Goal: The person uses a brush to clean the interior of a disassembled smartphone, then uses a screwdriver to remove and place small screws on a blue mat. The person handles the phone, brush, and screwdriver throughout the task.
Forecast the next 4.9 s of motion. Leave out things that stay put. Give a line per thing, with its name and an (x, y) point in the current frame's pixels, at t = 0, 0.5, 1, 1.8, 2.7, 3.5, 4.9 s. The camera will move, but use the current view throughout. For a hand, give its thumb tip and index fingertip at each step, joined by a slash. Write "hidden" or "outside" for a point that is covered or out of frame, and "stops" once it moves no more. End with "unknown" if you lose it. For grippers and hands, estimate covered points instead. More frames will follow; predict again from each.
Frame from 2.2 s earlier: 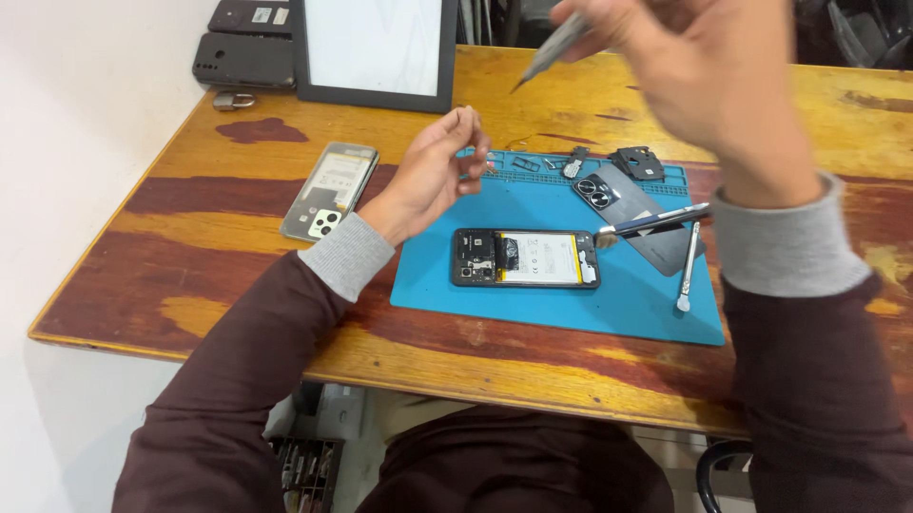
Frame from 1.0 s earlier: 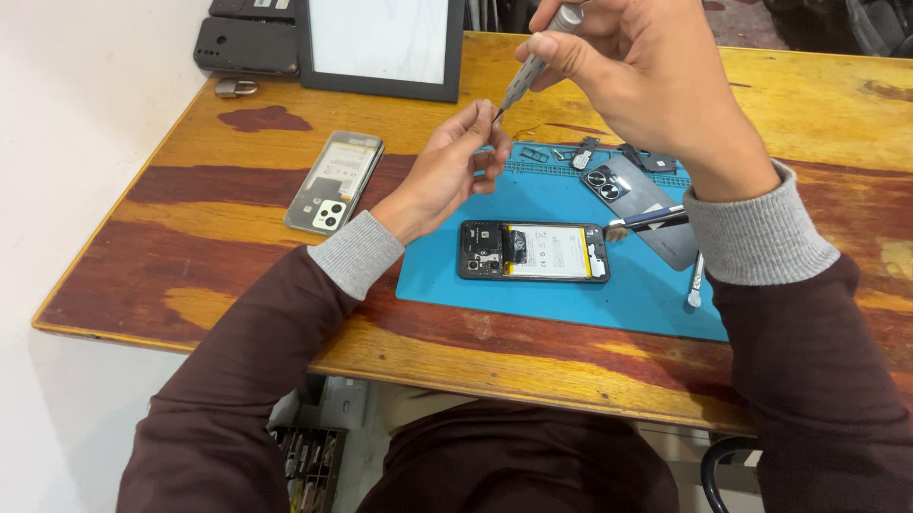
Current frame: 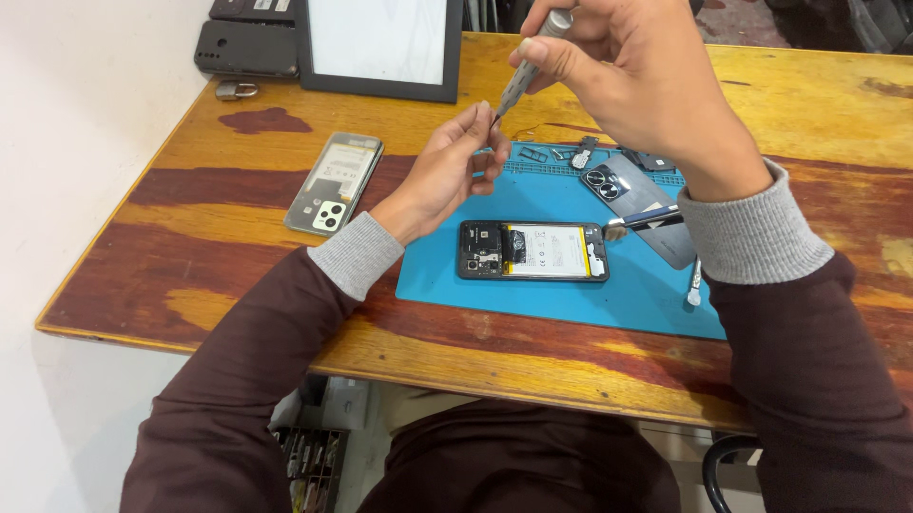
gray precision screwdriver: (526, 68) (526, 66) (529, 66) (532, 63) (533, 64) (489, 124) (456, 222)
left hand: (483, 102)/(493, 136) (482, 102)/(492, 137) (484, 102)/(492, 134) (493, 112)/(493, 138) (491, 113)/(492, 137) (433, 160)/(460, 196) (434, 246)/(451, 265)
right hand: (533, 48)/(532, 35) (535, 46)/(540, 37) (529, 43)/(536, 36) (537, 35)/(543, 30) (539, 37)/(541, 26) (486, 97)/(493, 84) (439, 213)/(452, 198)

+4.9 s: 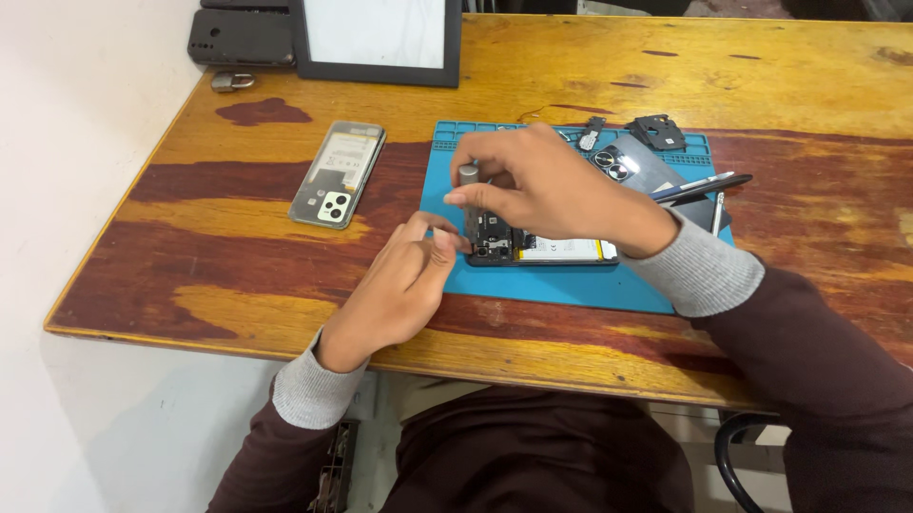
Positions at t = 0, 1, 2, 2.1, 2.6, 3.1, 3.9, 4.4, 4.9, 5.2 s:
gray precision screwdriver: (471, 209) (474, 210) (637, 125) (642, 121) (638, 114) (612, 119) (607, 124) (603, 127) (629, 134) (627, 158)
left hand: (450, 234)/(464, 254) (458, 284)/(468, 257) (532, 176)/(526, 163) (535, 174)/(524, 167) (526, 151)/(502, 157) (523, 122)/(514, 155) (530, 132)/(522, 158) (529, 128)/(519, 160) (578, 169)/(583, 190) (595, 193)/(592, 214)
right hand: (454, 201)/(466, 185) (457, 202)/(468, 190) (641, 106)/(645, 93) (647, 102)/(653, 89) (650, 98)/(655, 92) (639, 108)/(641, 89) (630, 114)/(637, 100) (625, 120)/(632, 105) (629, 107)/(642, 100) (613, 132)/(626, 122)

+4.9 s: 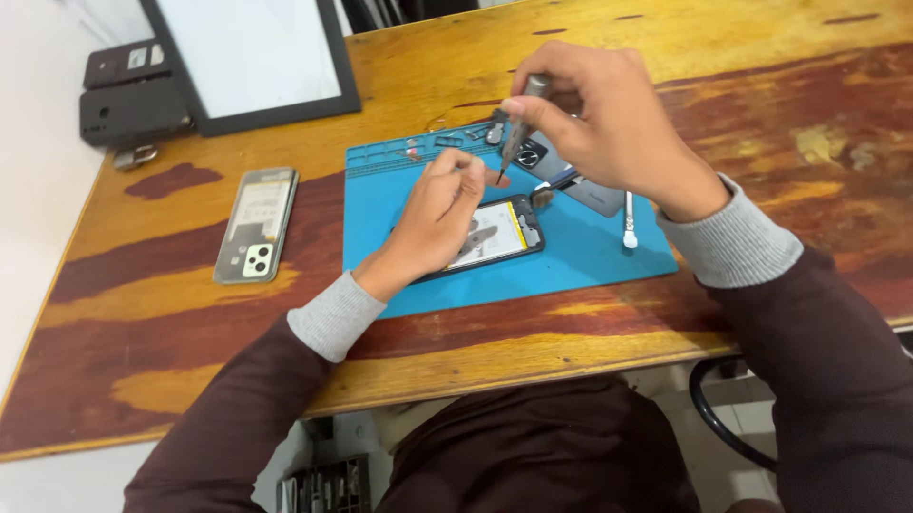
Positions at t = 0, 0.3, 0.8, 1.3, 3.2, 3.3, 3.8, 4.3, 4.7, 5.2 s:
gray precision screwdriver: (519, 127) (527, 148) (521, 158) (512, 172) (593, 38) (592, 43) (524, 78) (495, 102) (497, 103) (502, 100)
left hand: (482, 170)/(501, 186) (508, 189)/(519, 205) (507, 191)/(517, 215) (415, 162)/(421, 160) (510, 128)/(498, 137) (490, 152)/(479, 165) (453, 128)/(467, 153) stops
right hand: (511, 100)/(523, 90) (506, 127)/(517, 113) (503, 137)/(511, 125) (498, 157)/(501, 145) outside/(608, 7) (604, 3)/(606, 14) (530, 36)/(543, 28) (504, 71)/(511, 58) stops

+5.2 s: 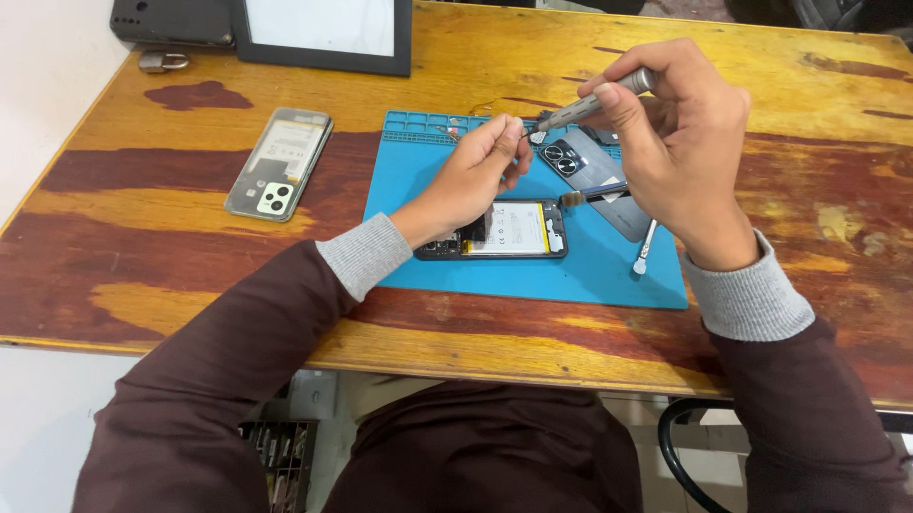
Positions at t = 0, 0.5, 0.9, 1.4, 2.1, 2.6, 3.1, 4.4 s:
gray precision screwdriver: (589, 105) (591, 110) (588, 139) (572, 160) (566, 170) (579, 168) (570, 173) (555, 175)
left hand: (519, 125)/(522, 158) (531, 140)/(533, 166) (548, 193)/(554, 198) (543, 174)/(548, 212) (545, 175)/(552, 211) (435, 111)/(436, 106) (464, 155)/(464, 144) (467, 146)/(459, 146)
right hand: (605, 80)/(615, 71) (604, 81)/(617, 80) (584, 114)/(598, 105) (566, 136)/(576, 126) (562, 154)/(564, 138) (582, 153)/(583, 143) (564, 158)/(574, 153) (545, 158)/(555, 155)

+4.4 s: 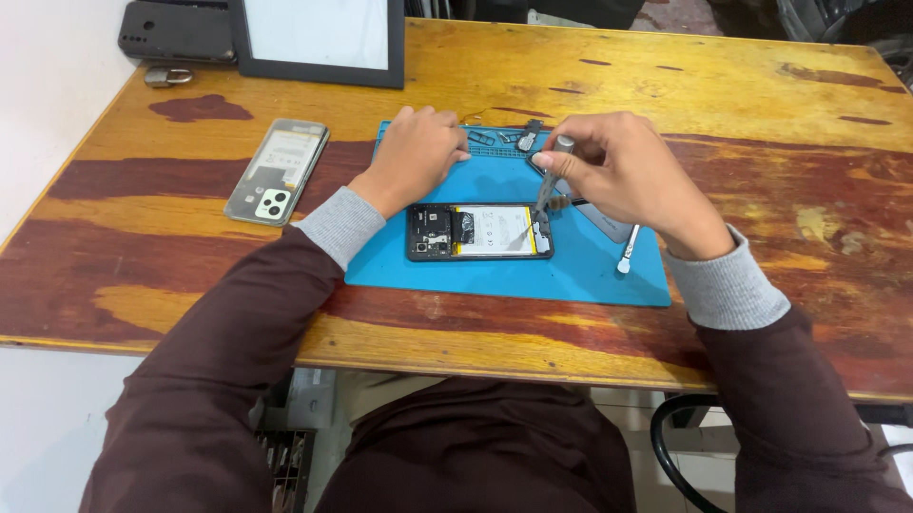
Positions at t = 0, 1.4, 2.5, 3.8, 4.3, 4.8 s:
gray precision screwdriver: (549, 180) (581, 148) (576, 149) (566, 134) stops
left hand: (466, 155)/(458, 154) (466, 158)/(462, 156) (498, 156)/(474, 174) (506, 152)/(495, 173) (507, 153)/(499, 173) (518, 167)/(515, 186)
right hand: (540, 163)/(549, 160) (573, 130)/(587, 123) (571, 128)/(581, 120) (578, 114)/(585, 106) stops

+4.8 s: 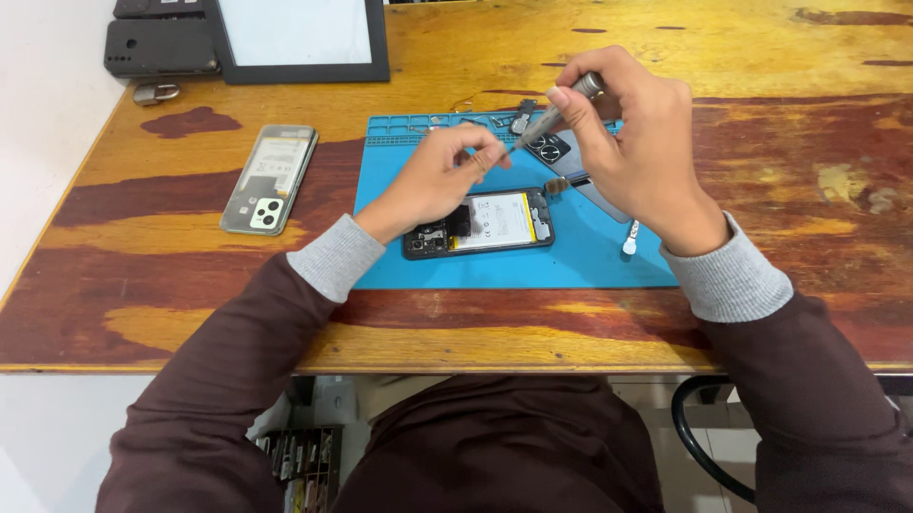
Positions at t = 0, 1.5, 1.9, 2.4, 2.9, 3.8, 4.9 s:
gray precision screwdriver: (551, 117) (535, 150) (531, 147) (528, 150) (533, 147) (540, 145) (538, 108)
left hand: (504, 150)/(504, 170) (429, 83)/(444, 117) (443, 116)/(438, 130) (448, 144)/(449, 132) (452, 148)/(454, 143) (471, 125)/(453, 127) (483, 120)/(487, 149)
right hand: (556, 89)/(569, 83) (516, 126)/(530, 119) (512, 121)/(527, 121) (514, 120)/(525, 122) (526, 123)/(537, 124) (528, 114)/(543, 117) (541, 87)/(551, 83)

